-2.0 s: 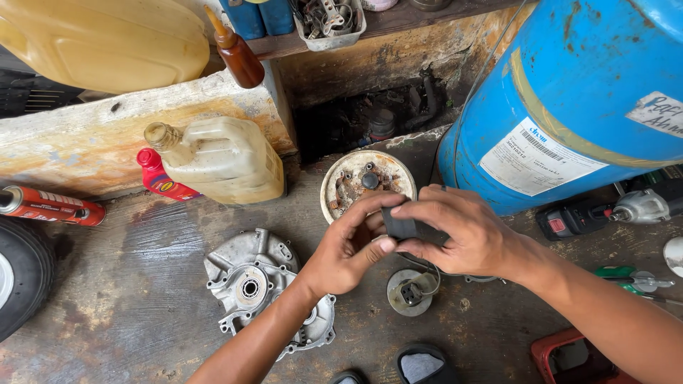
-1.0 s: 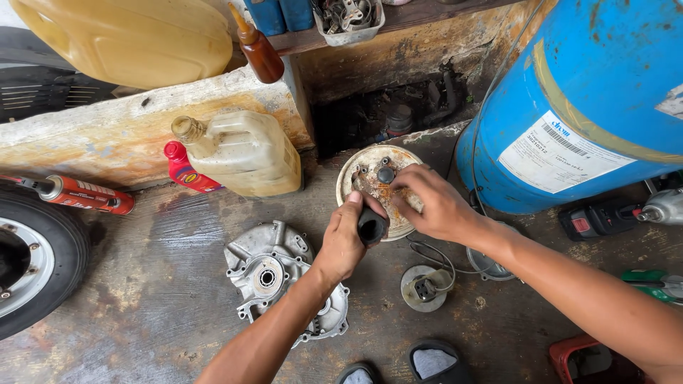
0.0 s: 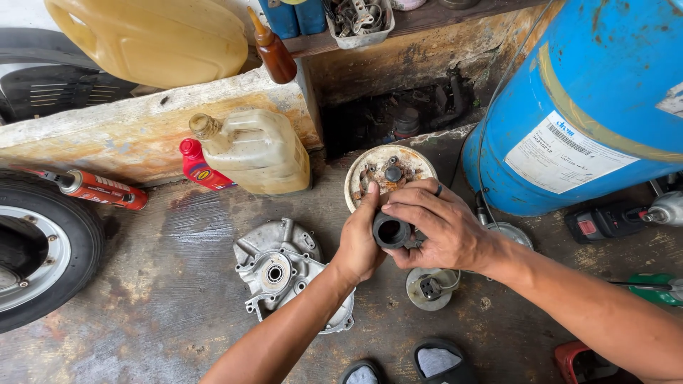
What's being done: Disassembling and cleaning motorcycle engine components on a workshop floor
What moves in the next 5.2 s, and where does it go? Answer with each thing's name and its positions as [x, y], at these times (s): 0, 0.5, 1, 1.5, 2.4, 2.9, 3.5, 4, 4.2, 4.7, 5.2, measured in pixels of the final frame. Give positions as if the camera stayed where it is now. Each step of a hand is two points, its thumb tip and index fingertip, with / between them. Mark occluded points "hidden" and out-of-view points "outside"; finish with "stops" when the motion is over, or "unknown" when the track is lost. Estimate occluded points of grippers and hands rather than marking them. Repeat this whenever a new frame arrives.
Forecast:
black rubber coupler sleeve: [392, 229] [394, 228] [405, 202] [408, 209] [402, 206] [560, 274] hidden hidden hidden hidden hidden
left hand: [369, 187]/[402, 203] [365, 188]/[406, 205] [388, 219]/[377, 192] [409, 232]/[401, 185] [357, 182]/[405, 187] [491, 186]/[571, 281] unknown
right hand: [384, 241]/[386, 209] [384, 249]/[395, 211] [419, 215]/[401, 180] [421, 223]/[409, 181] [390, 231]/[412, 189] [597, 252]/[584, 253] unknown

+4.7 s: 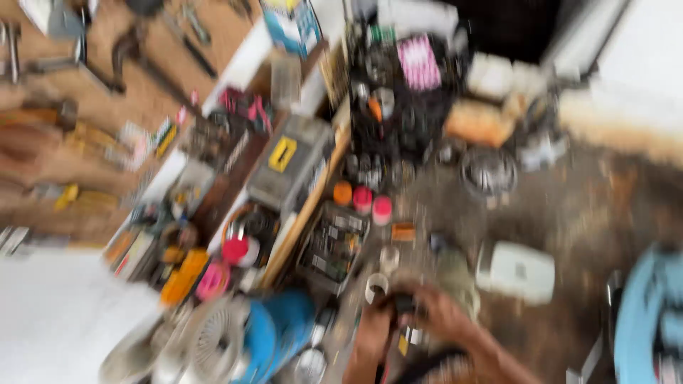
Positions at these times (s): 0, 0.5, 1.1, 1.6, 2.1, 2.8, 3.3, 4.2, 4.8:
black rubber coupler sleeve: [401, 305] [472, 187] [439, 176] [381, 182] [379, 186] [424, 187] [440, 198] [441, 202] [439, 206]
grey metal carburetor: hidden [369, 159] [369, 159] [369, 159] [372, 150] [467, 125] [460, 162] [446, 173] [445, 173]
left hand: [395, 307]/[405, 296] [477, 185]/[466, 170] [439, 173]/[434, 172] [382, 179]/[380, 183] [373, 188]/[373, 185] [414, 193]/[420, 186] [430, 201]/[433, 191] [433, 209]/[435, 197] [429, 214]/[436, 200]
right hand: [403, 320]/[396, 289] [477, 189]/[468, 180] [428, 166]/[441, 177] [380, 171]/[374, 160] [366, 170]/[360, 159] [434, 155]/[413, 153] [452, 191]/[433, 185] [449, 199]/[434, 196] [451, 203]/[436, 196]

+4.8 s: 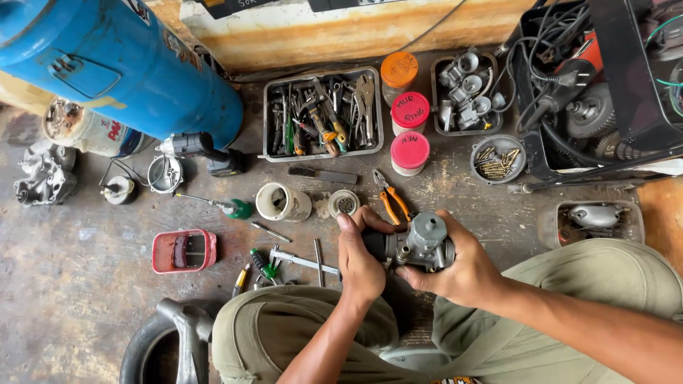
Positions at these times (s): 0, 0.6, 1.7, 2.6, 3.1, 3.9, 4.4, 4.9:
black rubber coupler sleeve: [376, 244] [375, 254] [371, 252] [369, 263] [370, 271] [374, 265] [372, 260] [369, 248]
grey metal carburetor: [423, 244] [420, 247] [420, 252] [411, 262] [413, 267] [406, 267] [400, 270] [421, 263]
left hand: [342, 220]/[396, 234] [373, 232]/[397, 233] [332, 224]/[388, 242] [336, 249]/[389, 252] [342, 238]/[373, 266] [363, 220]/[405, 225] [359, 218]/[396, 211] [341, 211]/[370, 212]
right hand: [400, 275]/[413, 234] [403, 279]/[410, 238] [400, 282]/[402, 237] [398, 287]/[405, 260] [397, 300]/[404, 268] [394, 288]/[405, 260] [403, 281]/[407, 254] [411, 270]/[431, 233]

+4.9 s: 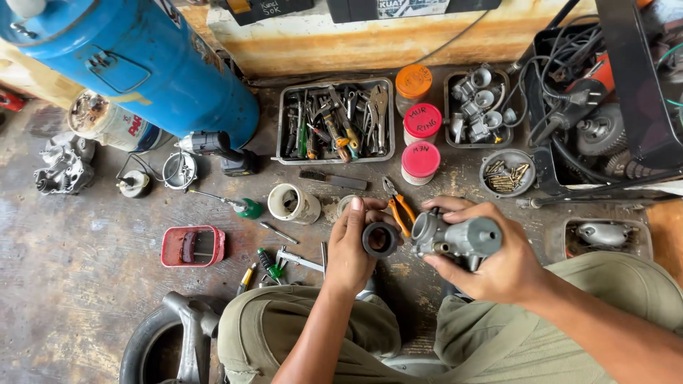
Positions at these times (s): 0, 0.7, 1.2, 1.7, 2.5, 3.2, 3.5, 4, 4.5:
black rubber coupler sleeve: [380, 239] [389, 246] [396, 234] [409, 222] [390, 238] [390, 246] [382, 279] [371, 267] [381, 297]
grey metal carburetor: [454, 238] [451, 247] [447, 250] [474, 228] [438, 246] [427, 254] [415, 276] [407, 263] [425, 285]
left hand: [353, 201]/[381, 204] [362, 208]/[385, 211] [412, 246]/[406, 207] [422, 245]/[399, 204] [372, 233]/[396, 216] [373, 228]/[396, 229] [373, 261]/[380, 263] [356, 240]/[384, 245] [347, 273]/[406, 273]
right hand: [425, 259]/[446, 223] [428, 270]/[444, 233] [427, 274]/[437, 236] [456, 258]/[468, 215] [425, 269]/[432, 234] [410, 279]/[420, 243] [410, 306]/[406, 267] [399, 288]/[400, 253] [416, 315]/[413, 275]

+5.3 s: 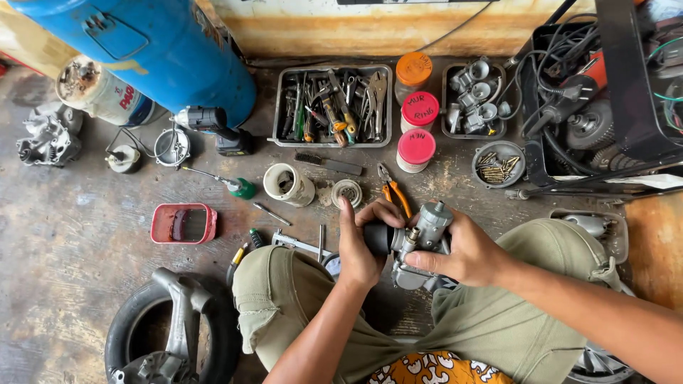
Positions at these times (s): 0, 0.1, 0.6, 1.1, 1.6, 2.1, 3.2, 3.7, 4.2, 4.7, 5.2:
black rubber coupler sleeve: [377, 238] [379, 236] [379, 239] [383, 242] [380, 241] [377, 243] [385, 243] [400, 234] [403, 202] [387, 181] [361, 198]
grey metal carburetor: [420, 246] [421, 246] [419, 247] [419, 247] [417, 242] [412, 241] [426, 246] [441, 234] [467, 196] [444, 125] [420, 134]
left hand: [340, 200]/[401, 227] [344, 199]/[404, 229] [353, 203]/[404, 231] [359, 203]/[401, 237] [359, 203]/[395, 237] [354, 205]/[386, 237] [362, 207]/[402, 241] [401, 223]/[408, 219] [389, 188]/[396, 177] [382, 175]/[383, 185] [366, 192]/[363, 203]
right hand: [411, 264]/[413, 235] [412, 263]/[413, 238] [413, 261]/[411, 245] [410, 266]/[408, 241] [404, 266]/[410, 235] [400, 265]/[406, 234] [421, 272]/[421, 241] [429, 260]/[433, 230] [448, 217]/[453, 188] [442, 143]/[452, 120] [423, 147]/[424, 125]

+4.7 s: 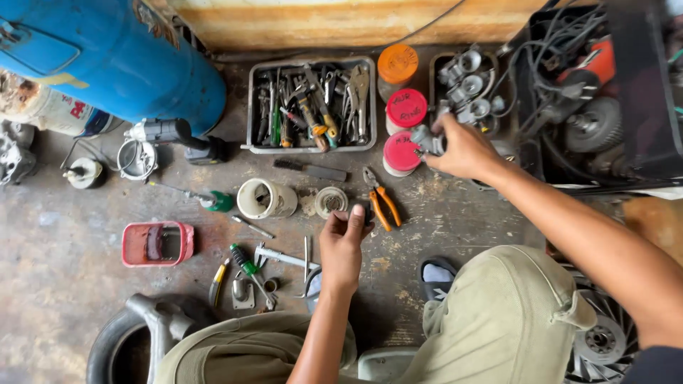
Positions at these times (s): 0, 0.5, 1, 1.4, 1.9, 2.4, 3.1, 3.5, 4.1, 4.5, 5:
black rubber coupler sleeve: [364, 217] [339, 227] [350, 238] [340, 242] [287, 249] [280, 262] [257, 320] outside outside outside outside
grey metal carburetor: [429, 141] [405, 143] [403, 148] [400, 156] [406, 174] stops
curved metal intake pipe with flange: [243, 294] [243, 294] [243, 294] [243, 294] [243, 294] [239, 279] [197, 382] outside outside outside outside
left hand: [357, 210]/[359, 221] [344, 221]/[341, 231] [361, 236]/[349, 245] [344, 236]/[339, 251] [284, 251]/[281, 252] [249, 286]/[231, 287] [220, 381]/[203, 342] outside outside outside outside
right hand: [427, 161]/[438, 133] [409, 156]/[408, 131] [406, 167]/[405, 128] [395, 176]/[398, 131] [300, 259]/[278, 245] [287, 275]/[272, 256] [275, 338]/[241, 296] outside outside outside outside

